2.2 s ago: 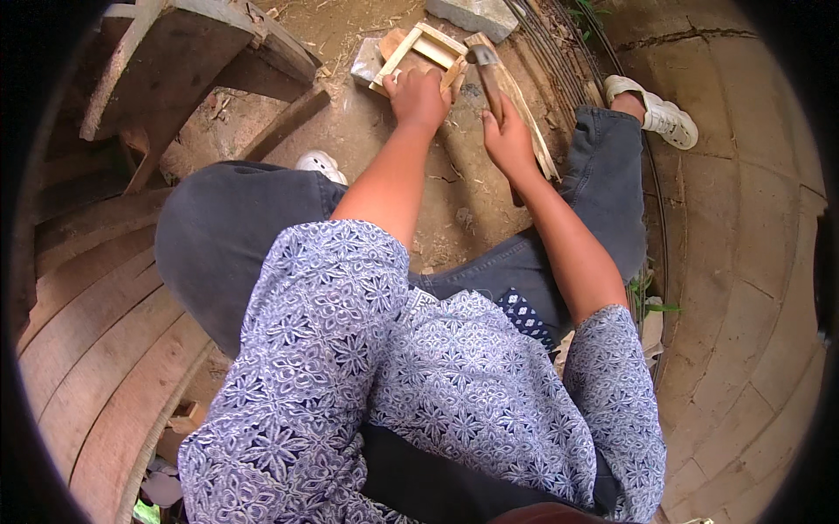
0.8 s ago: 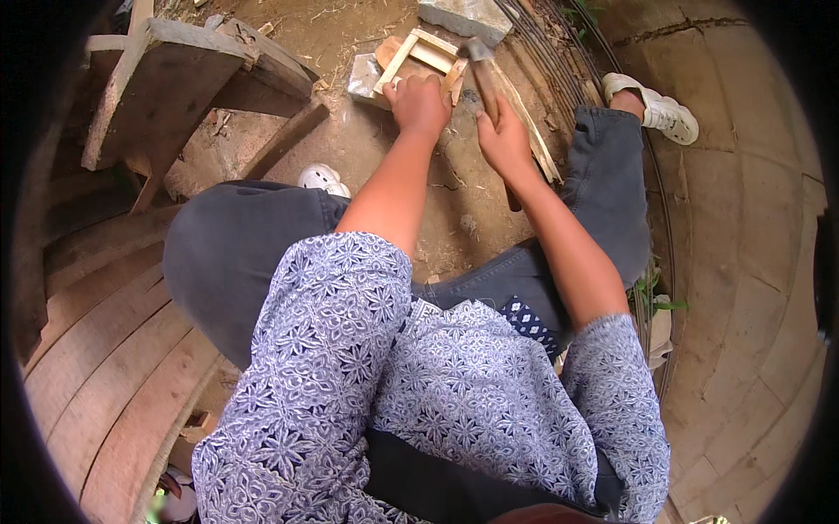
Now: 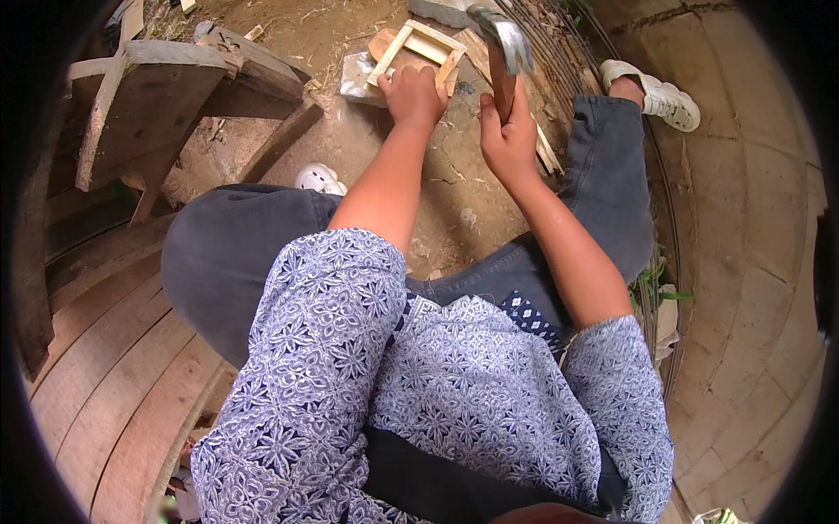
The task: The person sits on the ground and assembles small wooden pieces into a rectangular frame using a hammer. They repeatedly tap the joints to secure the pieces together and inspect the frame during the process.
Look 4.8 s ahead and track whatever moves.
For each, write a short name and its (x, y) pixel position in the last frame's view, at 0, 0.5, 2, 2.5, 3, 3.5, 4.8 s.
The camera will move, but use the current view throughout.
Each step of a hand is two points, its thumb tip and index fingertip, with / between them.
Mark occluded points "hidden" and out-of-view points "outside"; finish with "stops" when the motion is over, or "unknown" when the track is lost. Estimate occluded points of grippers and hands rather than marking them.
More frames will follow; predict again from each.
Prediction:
claw hammer with wooden handle: (505, 94) (493, 103) (647, 164) (636, 158) (607, 128) (574, 96) (580, 117)
small rectangular wooden frame: (417, 60) (437, 58) (568, 92) (577, 85) (544, 40) (515, 23) (536, 54)
left hand: (440, 86)/(429, 80) (455, 89)/(446, 81) (569, 90)/(554, 69) (580, 91)/(581, 59) (538, 58)/(552, 39) (508, 36)/(527, 18) (526, 56)/(546, 44)
right hand: (478, 106)/(490, 73) (486, 107)/(494, 85) (653, 142)/(641, 134) (637, 147)/(627, 144) (605, 124)/(597, 117) (567, 87)/(566, 78) (576, 109)/(572, 104)

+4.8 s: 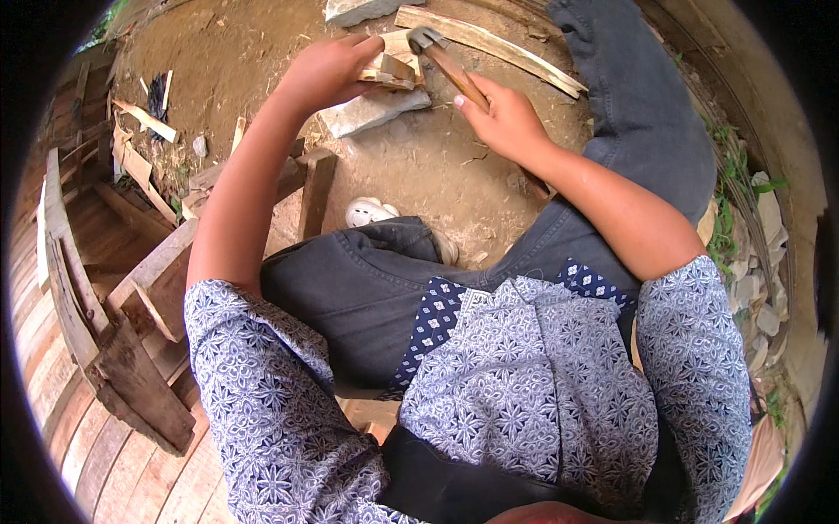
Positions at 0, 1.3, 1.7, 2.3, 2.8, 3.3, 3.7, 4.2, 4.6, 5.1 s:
claw hammer with wooden handle: (477, 101) (499, 83) (507, 89) (494, 99) (474, 112) (451, 123) (508, 78) (423, 111) (318, 165) (340, 184)
small rectangular wooden frame: (376, 71) (389, 66) (400, 62) (391, 54) (385, 89) (371, 114) (364, 44) (319, 84) (287, 107) (287, 114)
left hand: (371, 81)/(374, 51) (370, 80)/(385, 61) (380, 75)/(384, 49) (380, 66)/(374, 44) (408, 128)/(400, 95) (349, 101)/(352, 61) (351, 61)/(334, 36) (314, 128)/(298, 96) (293, 135)/(277, 118) (290, 142)/(275, 125)
right hand: (459, 101)/(460, 88) (470, 68)/(478, 72) (480, 68)/(484, 79) (469, 85)/(474, 93) (443, 87)/(458, 105) (423, 106)/(435, 120) (486, 44)/(487, 65) (407, 125)/(410, 97) (315, 179)/(304, 142) (331, 187)/(324, 155)

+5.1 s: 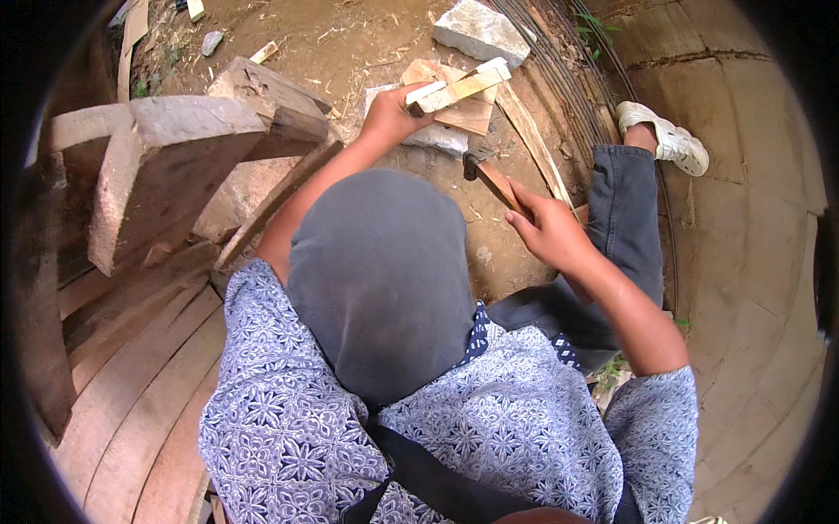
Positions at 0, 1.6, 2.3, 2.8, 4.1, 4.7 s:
claw hammer with wooden handle: (519, 210) (541, 184) (567, 188) (574, 183) (577, 137) (597, 170)
small rectangular wooden frame: (456, 88) (461, 96) (456, 86) (464, 99) (550, 104) (545, 115)
left hand: (432, 113)/(429, 83) (441, 128)/(436, 98) (443, 88)/(432, 66) (447, 82)/(419, 69) (558, 88)/(553, 79) (541, 91)/(546, 87)
right hand: (510, 207)/(513, 170) (528, 194)/(544, 154) (559, 188)/(570, 158) (568, 171)/(566, 158) (577, 110)/(581, 113) (595, 163)/(596, 142)

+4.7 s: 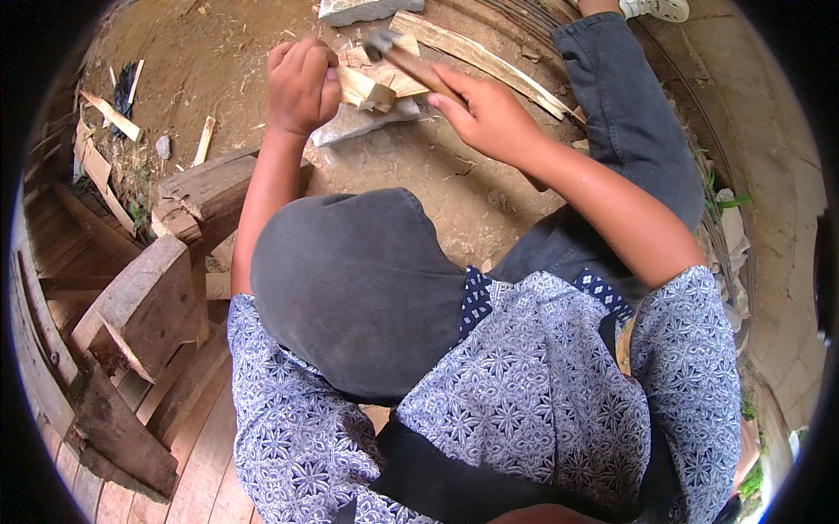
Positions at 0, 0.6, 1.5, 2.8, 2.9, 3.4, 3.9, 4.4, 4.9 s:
claw hammer with wooden handle: (452, 101) (458, 78) (444, 133) (390, 120) (404, 117) (392, 137) (401, 113) (401, 111) (420, 119)
small rectangular wooden frame: (357, 86) (336, 84) (327, 88) (307, 106) (305, 104) (311, 104) (306, 104) (308, 101) (322, 95)
left hand: (333, 69)/(332, 62) (333, 86)/(314, 63) (345, 120)/(330, 98) (331, 127)/(322, 121) (329, 126)/(321, 120) (334, 126)/(327, 119) (332, 127)/(324, 121) (331, 124)/(322, 118) (340, 121)/(333, 114)
right hand: (438, 97)/(433, 68) (433, 76)/(431, 40) (428, 137)/(435, 106) (366, 137)/(372, 94) (372, 142)/(377, 96) (376, 136)/(381, 102) (373, 130)/(378, 91) (369, 125)/(377, 84) (393, 116)/(396, 86)

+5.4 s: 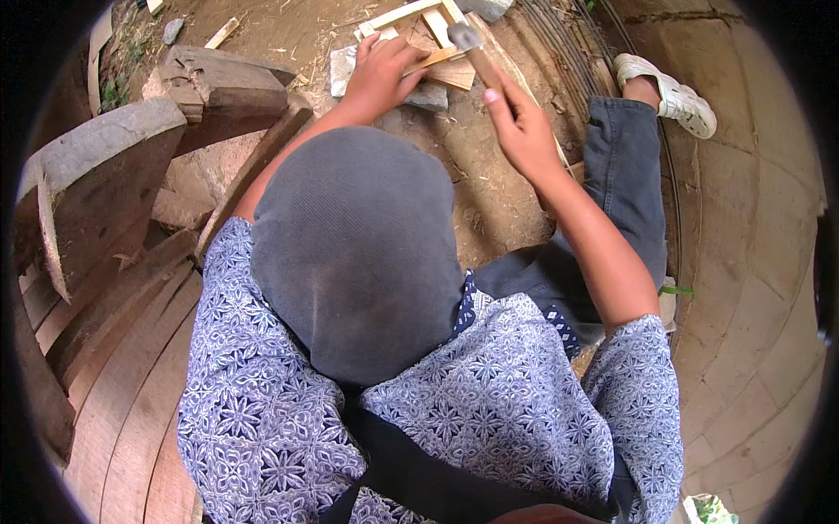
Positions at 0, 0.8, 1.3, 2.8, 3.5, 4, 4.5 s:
claw hammer with wooden handle: (502, 97) (531, 86) (503, 86) (546, 96) (473, 53) (473, 71) (505, 87)
small rectangular wooden frame: (414, 33) (413, 31) (417, 24) (441, 15) (415, 28) (411, 31) (404, 28)
left hand: (427, 70)/(425, 57) (412, 65)/(416, 52) (418, 58)/(424, 45) (439, 39)/outside (409, 53)/outside (402, 65)/(413, 8) (400, 58)/(418, 6)
right hand: (491, 101)/(496, 71) (502, 80)/(501, 38) (491, 83)/(488, 51) (533, 90)/(532, 69) (453, 52)/(447, 25) (458, 67)/(456, 46) (474, 82)/(475, 57)

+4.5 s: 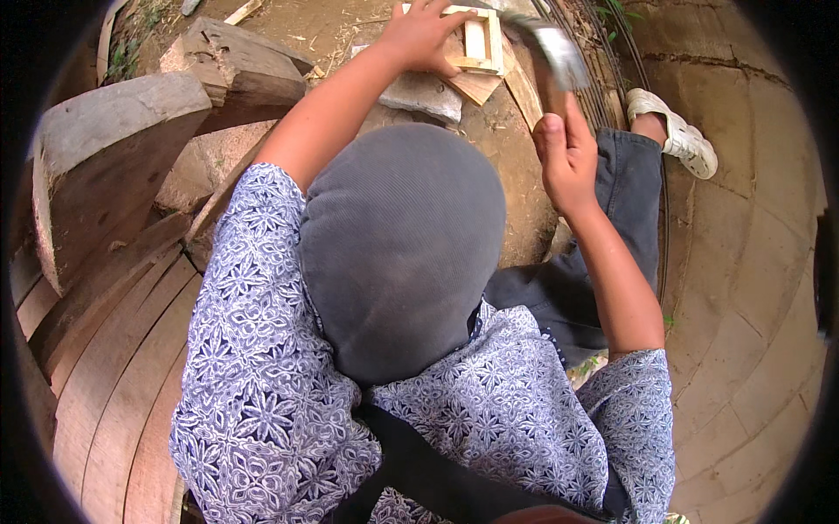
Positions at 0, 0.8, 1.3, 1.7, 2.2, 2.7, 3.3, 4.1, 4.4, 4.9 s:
claw hammer with wooden handle: (560, 124) (523, 106) (545, 110) (645, 152) (638, 166) (605, 135) (567, 118) (545, 85) (513, 137) (490, 149)
small rectangular wooden frame: (459, 39) (463, 31) (475, 29) (527, 17) (523, 39) (519, 37) (476, 31) (480, 47) (418, 62) (396, 64)
left hand: (449, 69)/(477, 19) (452, 65)/(476, 13) (464, 62)/(489, 12) (512, 44)/outside (498, 77)/(515, 2) (490, 62)/outside (448, 67)/outside (453, 86)/(426, 14) (396, 102)/(369, 38) (373, 105)/(349, 41)
right hand: (534, 114)/(534, 88) (515, 105)/(520, 83) (535, 101)/(540, 78) (651, 138)/(631, 132) (638, 149)/(623, 150) (597, 123)/(601, 104) (550, 101)/(555, 107) (529, 70)/(533, 71) (498, 126)/(502, 109) (467, 136)/(470, 109)

